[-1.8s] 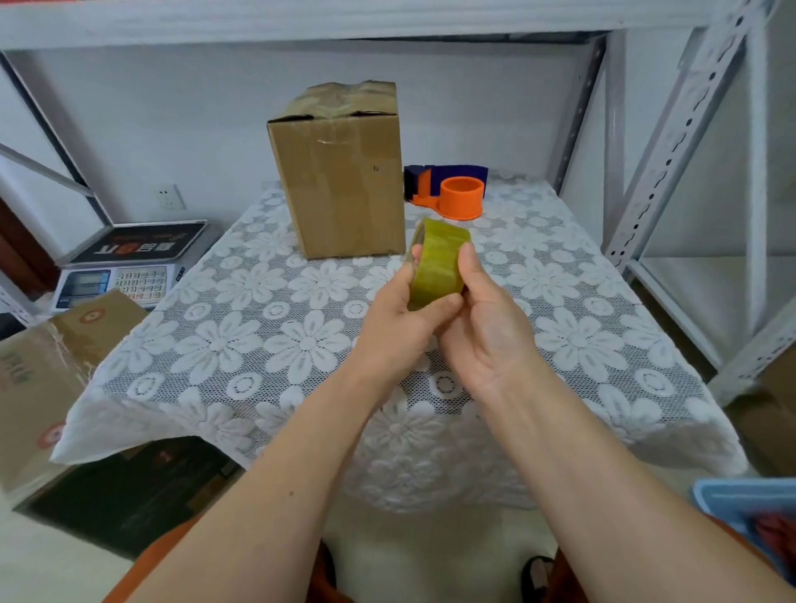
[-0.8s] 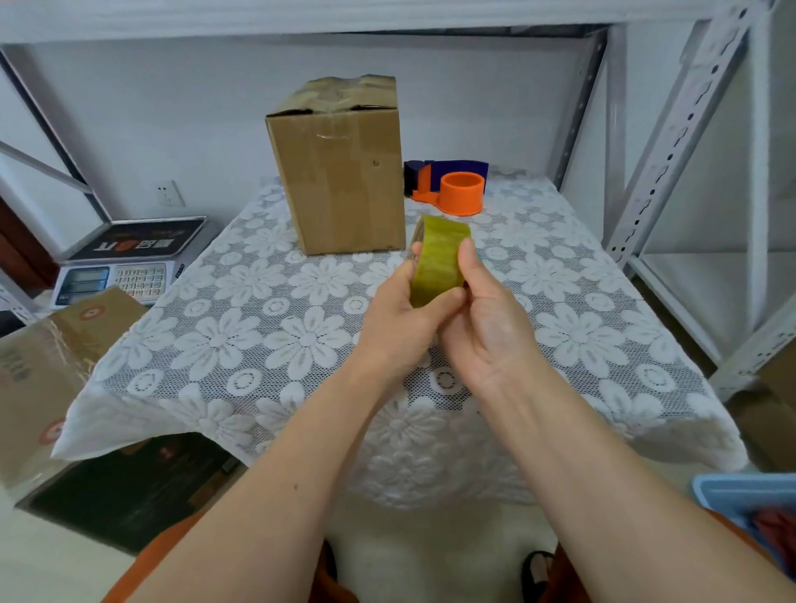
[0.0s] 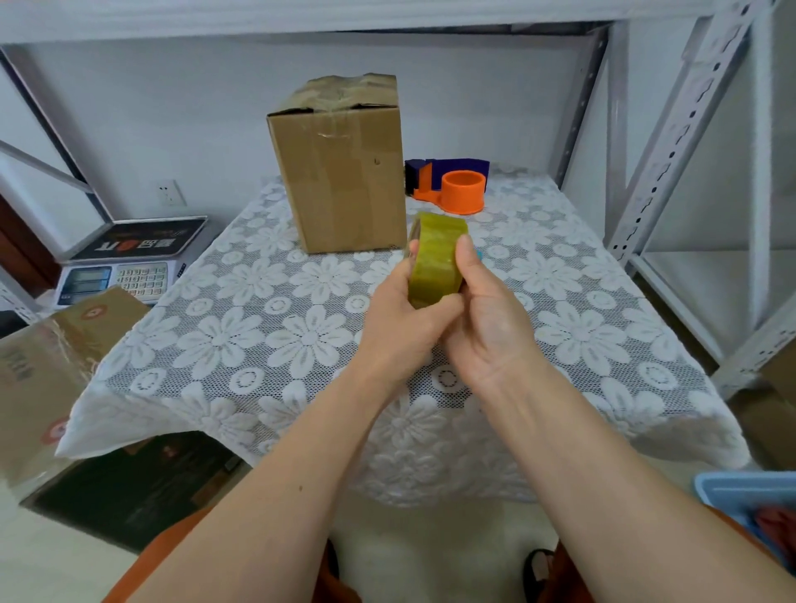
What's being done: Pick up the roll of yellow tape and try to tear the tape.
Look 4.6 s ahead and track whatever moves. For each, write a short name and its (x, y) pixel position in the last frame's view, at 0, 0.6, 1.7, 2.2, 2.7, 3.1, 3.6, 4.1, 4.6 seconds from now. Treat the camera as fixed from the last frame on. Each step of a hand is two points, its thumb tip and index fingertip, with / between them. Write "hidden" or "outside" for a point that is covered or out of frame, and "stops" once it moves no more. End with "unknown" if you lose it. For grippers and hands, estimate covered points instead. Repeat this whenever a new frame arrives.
yellow tape roll: (437, 257) (430, 258) (399, 267) (399, 267) (403, 272) (404, 271) (419, 270) stops
left hand: (462, 299)/(465, 277) (456, 299)/(461, 285) (388, 257)/(417, 273) (381, 252)/(412, 264) (383, 258)/(417, 276) (383, 258)/(421, 268) (442, 303)/(445, 285) (442, 287)/(443, 275) (446, 301)/(440, 274)
right hand: (456, 242)/(423, 244) (449, 245)/(414, 249) (413, 280)/(415, 269) (424, 284)/(426, 278) (424, 277)/(430, 282) (425, 283)/(421, 270) (457, 265)/(456, 266) (449, 270)/(451, 269) (448, 270)/(447, 264)

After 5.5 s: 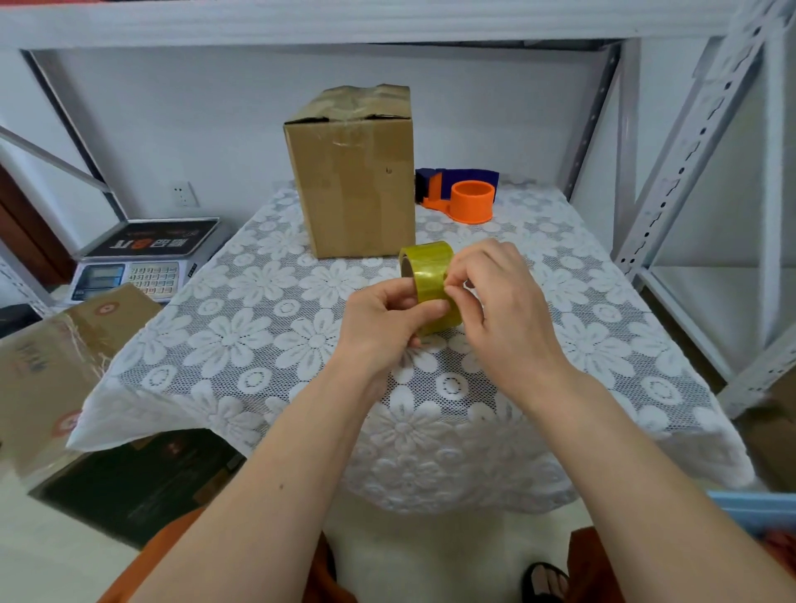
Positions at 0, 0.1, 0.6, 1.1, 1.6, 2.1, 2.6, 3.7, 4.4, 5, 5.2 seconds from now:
yellow tape roll: (429, 285) (429, 285) (437, 287) (436, 290) (449, 296) (445, 298) (438, 295) (428, 290) (430, 294) (425, 298) (426, 299)
left hand: (447, 308)/(444, 286) (447, 307)/(443, 286) (450, 308)/(451, 288) (438, 297)/(440, 289) (452, 300)/(452, 288) (449, 295)/(451, 280) (442, 285)/(436, 257) (429, 268)/(422, 253) (421, 261)/(422, 269) (421, 264)/(418, 273) (423, 271)/(418, 279)
right hand: (456, 284)/(456, 289) (452, 285)/(454, 292) (451, 278)/(443, 270) (443, 285)/(438, 289) (464, 265)/(457, 261) (464, 261)/(462, 264) (451, 276)/(448, 276) (449, 254)/(439, 259) (448, 263)/(449, 268) (441, 267)/(452, 287) (439, 276)/(449, 291)

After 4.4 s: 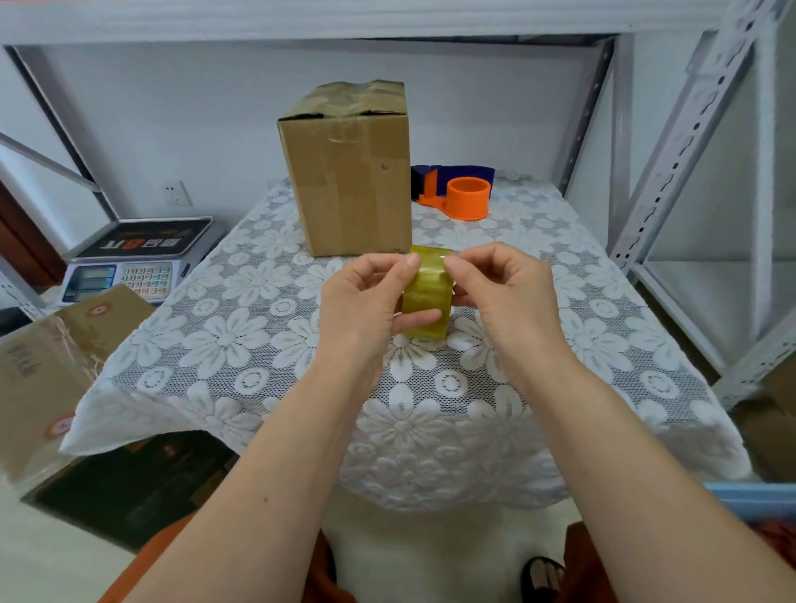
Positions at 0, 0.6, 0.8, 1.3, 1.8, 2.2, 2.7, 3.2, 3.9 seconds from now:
yellow tape roll: (428, 291) (423, 295) (424, 296) (425, 297) (418, 264) (419, 275) (419, 297) (427, 290) (438, 296)
left hand: (418, 258)/(420, 266) (419, 261)/(415, 270) (421, 268)/(416, 277) (423, 270)/(378, 262) (420, 274)/(418, 260) (409, 268)/(412, 271) (402, 263)/(417, 278) (412, 278)/(422, 270) (433, 277)/(435, 266)
right hand: (445, 259)/(447, 265) (439, 264)/(450, 284) (436, 273)/(447, 288) (430, 278)/(450, 286) (429, 258)/(434, 259) (461, 270)/(445, 244) (424, 279)/(426, 281) (434, 277)/(433, 273) (457, 254)/(460, 263)

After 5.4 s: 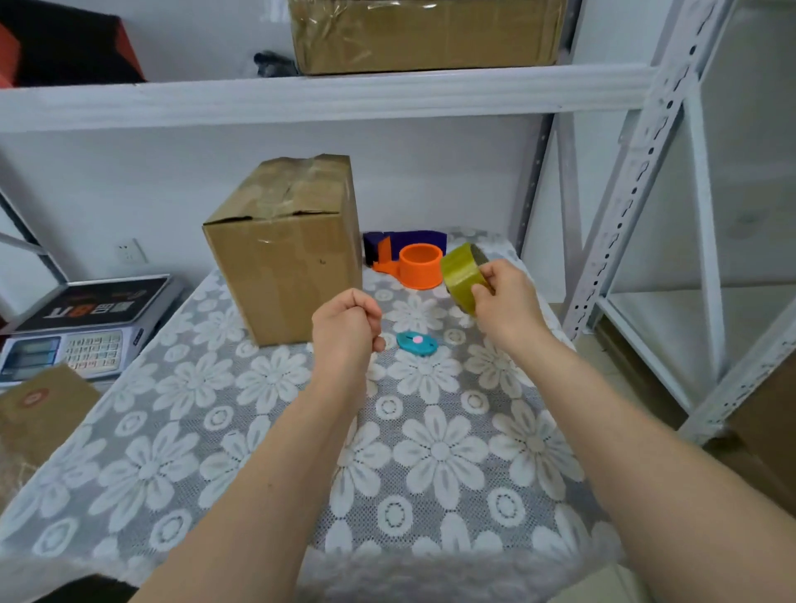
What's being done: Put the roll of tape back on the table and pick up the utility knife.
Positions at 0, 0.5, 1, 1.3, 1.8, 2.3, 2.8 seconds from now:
yellow tape roll: (466, 276) (475, 257) (471, 268) stops
small teal utility knife: (417, 342) (417, 342) (417, 343) (416, 333) (506, 293) (513, 267) (503, 275)
left hand: (358, 339)/(378, 320) (366, 327)/(388, 306) (371, 328)/(392, 317) (370, 333)/(392, 325) stops
right hand: (478, 280)/(469, 278) (472, 283)/(472, 259) (401, 319)/(414, 314) (413, 335)/(411, 317) (505, 301)/(514, 288) (521, 287)/(519, 269) (509, 282)/(508, 277)

